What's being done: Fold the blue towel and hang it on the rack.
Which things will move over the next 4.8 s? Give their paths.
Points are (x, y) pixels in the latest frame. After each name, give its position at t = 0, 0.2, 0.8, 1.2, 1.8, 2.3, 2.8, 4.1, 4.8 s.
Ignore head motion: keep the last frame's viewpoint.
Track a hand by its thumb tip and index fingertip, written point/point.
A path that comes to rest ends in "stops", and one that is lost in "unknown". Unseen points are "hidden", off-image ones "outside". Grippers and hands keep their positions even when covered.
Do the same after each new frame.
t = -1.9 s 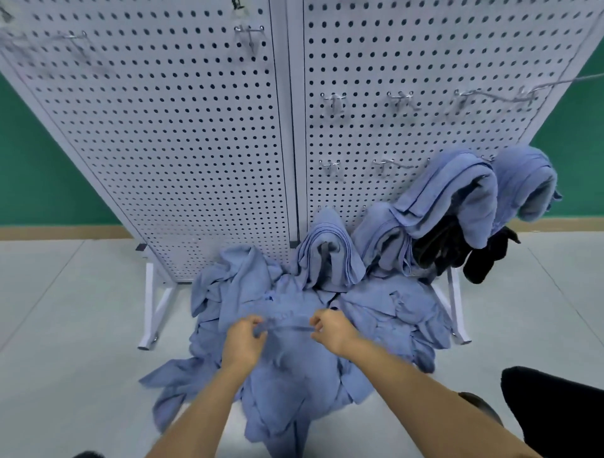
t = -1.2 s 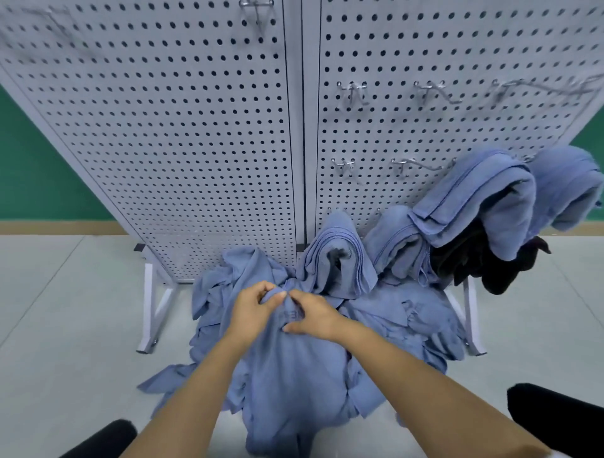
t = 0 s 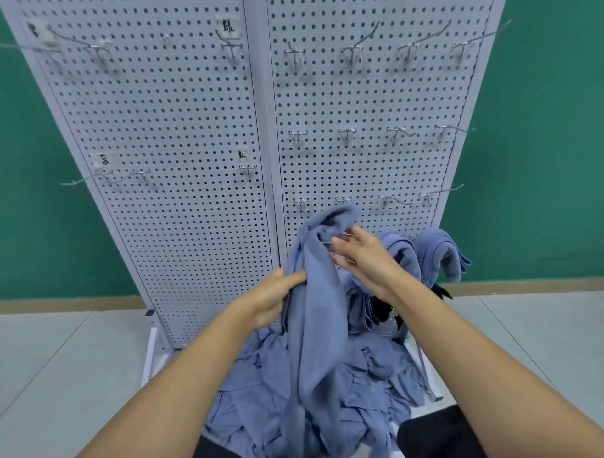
blue towel: (317, 312) (317, 304) (315, 320) (314, 343) (314, 324) (311, 344) (310, 290) (302, 289) (299, 316)
left hand: (315, 269)/(320, 273) (285, 242)/(300, 246) (268, 251)/(281, 265) (265, 266)/(281, 268) (229, 231)/(258, 243) (234, 255)/(248, 267) (218, 204)/(221, 202) (214, 242)/(224, 221) (209, 246)/(213, 251)
right hand: (332, 238)/(327, 233) (323, 254)/(309, 275) (355, 256)/(384, 277) (356, 291)/(351, 291) (382, 258)/(357, 254) (382, 245)/(394, 271) (393, 201)/(398, 204) (386, 238)/(378, 219) (389, 235)/(391, 239)

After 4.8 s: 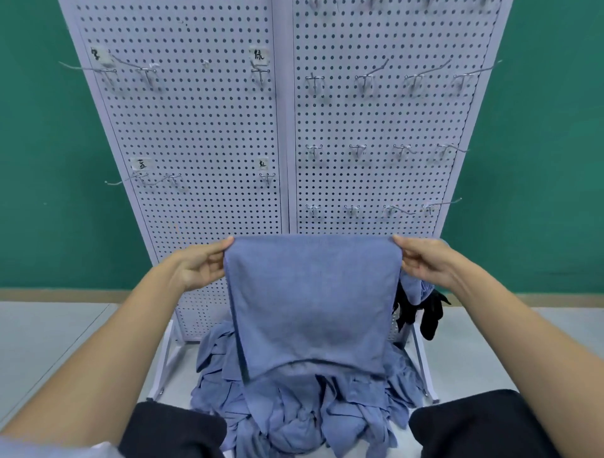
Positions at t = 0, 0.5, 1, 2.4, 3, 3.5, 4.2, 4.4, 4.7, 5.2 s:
blue towel: (311, 304) (319, 300) (321, 322) (330, 273) (338, 290) (328, 275) (344, 296) (344, 277) (339, 258) (344, 263)
left hand: (234, 242)/(238, 247) (302, 257)/(305, 260) (315, 258)/(321, 259) (303, 319)/(320, 337) (262, 274)/(265, 279) (234, 258)/(254, 267) (288, 322)/(278, 318) (293, 301)/(285, 299) (296, 279)/(292, 279) (301, 276)/(303, 274)
right hand: (391, 239)/(393, 243) (335, 262)/(335, 262) (329, 268)/(315, 262) (338, 200)/(346, 214) (415, 271)/(418, 275) (416, 262)/(409, 262) (386, 257)/(398, 249) (381, 233)/(395, 226) (376, 218)/(385, 209) (383, 246)/(382, 249)

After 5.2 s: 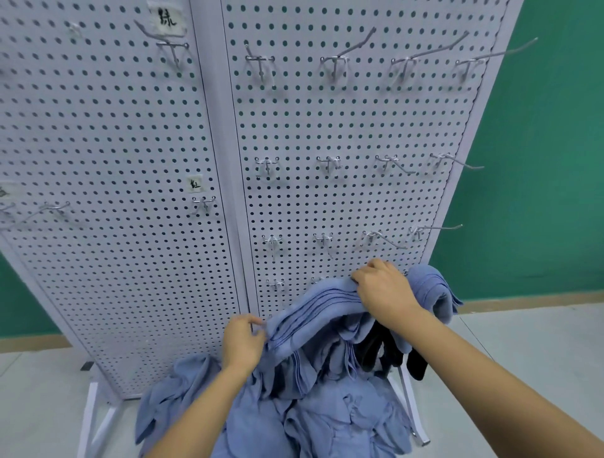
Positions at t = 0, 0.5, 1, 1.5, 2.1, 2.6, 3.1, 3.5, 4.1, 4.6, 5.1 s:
blue towel: (316, 307) (328, 306) (340, 288) (337, 300) (326, 327) stops
blue towel: hidden hidden hidden hidden outside outside (251, 452) (247, 453) (289, 412) (280, 404) (260, 402)
left hand: (261, 327)/(265, 323) (305, 325)/(291, 290) (313, 294)/(312, 268) (328, 317)/(316, 275) (244, 436)/(242, 425) (226, 449)/(228, 454) (234, 410)/(228, 420) (252, 377)/(247, 382) (209, 375)/(190, 384) (291, 408)/(283, 367) (217, 315)/(233, 312)
right hand: (364, 284)/(364, 288) (355, 293)/(342, 275) (355, 287)/(348, 282) (342, 323)/(346, 318) outside/(312, 447) (259, 453)/(260, 444) (261, 415)/(256, 410) (243, 399)/(249, 380) (316, 301)/(330, 316) (289, 240)/(288, 253) (304, 333)/(307, 360)

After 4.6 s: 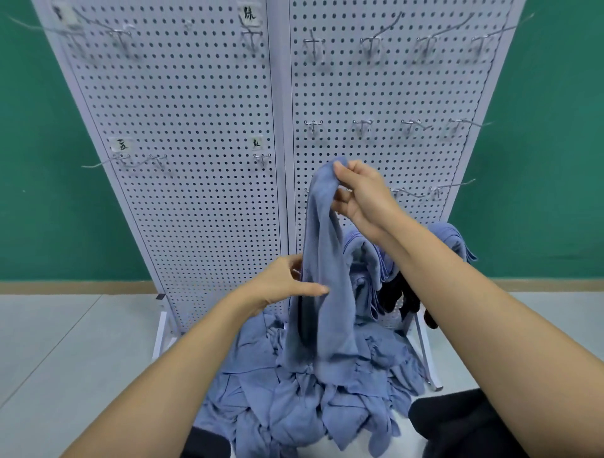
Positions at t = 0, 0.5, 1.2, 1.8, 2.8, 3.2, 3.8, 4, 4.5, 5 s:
blue towel: (324, 274) (309, 278) (317, 279) (337, 232) (326, 260) (319, 277) (316, 305) (317, 313) (311, 320) (330, 325)
left hand: (329, 288)/(323, 268) (280, 221)/(288, 225) (226, 194)/(243, 215) (223, 140)/(235, 152) (219, 187)/(221, 192) (220, 227)/(232, 233) (307, 255)/(307, 255) (310, 258)/(312, 258) (310, 259)/(316, 263) (317, 290)/(321, 277)
right hand: (334, 164)/(334, 171) (340, 239)/(342, 259) (390, 166)/(388, 179) (452, 120)/(441, 129) (435, 185)/(432, 182) (416, 217)/(417, 226) (323, 260)/(327, 260) (318, 260)/(319, 260) (325, 270)/(322, 245) (320, 279)/(330, 279)

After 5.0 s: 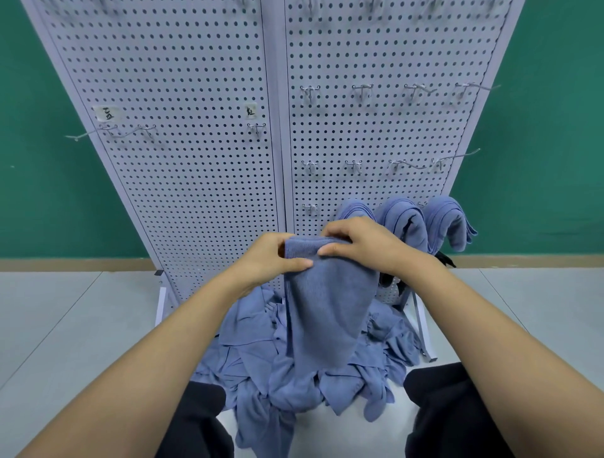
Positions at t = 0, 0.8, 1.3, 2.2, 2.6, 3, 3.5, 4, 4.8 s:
blue towel: (326, 297) (336, 222) (326, 232) (331, 270) (331, 252) (314, 226) (311, 255) (312, 199) (321, 227)
left hand: (313, 262)/(317, 250) (313, 277)/(333, 293) (243, 221)/(248, 228) (268, 283)/(252, 280) (311, 295)/(303, 253) (327, 259)/(279, 225) (291, 234)/(292, 222) (301, 201)/(302, 182) (310, 219)/(313, 196)
right hand: (316, 251)/(326, 251) (341, 126)/(346, 140) (408, 201)/(412, 206) (386, 229)/(385, 220) (325, 213)/(326, 211) (323, 182)/(322, 184) (318, 238)/(324, 219) (333, 197)/(325, 182) (333, 223)/(323, 209)

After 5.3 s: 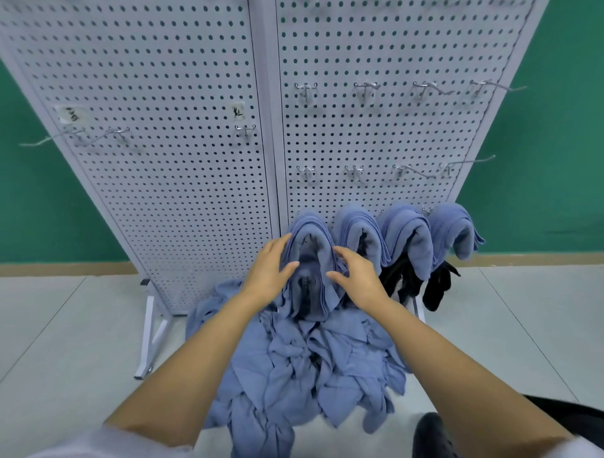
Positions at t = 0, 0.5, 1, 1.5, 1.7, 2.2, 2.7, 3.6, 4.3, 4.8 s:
blue towel: hidden (288, 369) (278, 365) (288, 356) (292, 342) (316, 313) (314, 279) (311, 331) (313, 326) (329, 329)
left hand: (297, 259)/(289, 231) (267, 353)/(265, 342) (273, 354)/(271, 349) (284, 317)/(286, 323) (293, 282)/(295, 291) (299, 209)/(309, 204) (297, 237)/(299, 245) (318, 288)/(325, 276) (305, 266)/(303, 251) (261, 282)/(260, 290)
right hand: (328, 272)/(335, 246) (307, 357)/(307, 346) (286, 347)/(285, 338) (296, 336)/(289, 317) (303, 317)/(297, 293) (330, 235)/(336, 248) (334, 244)/(337, 233) (334, 272)/(316, 263) (346, 257)/(336, 264) (392, 228)/(394, 246)

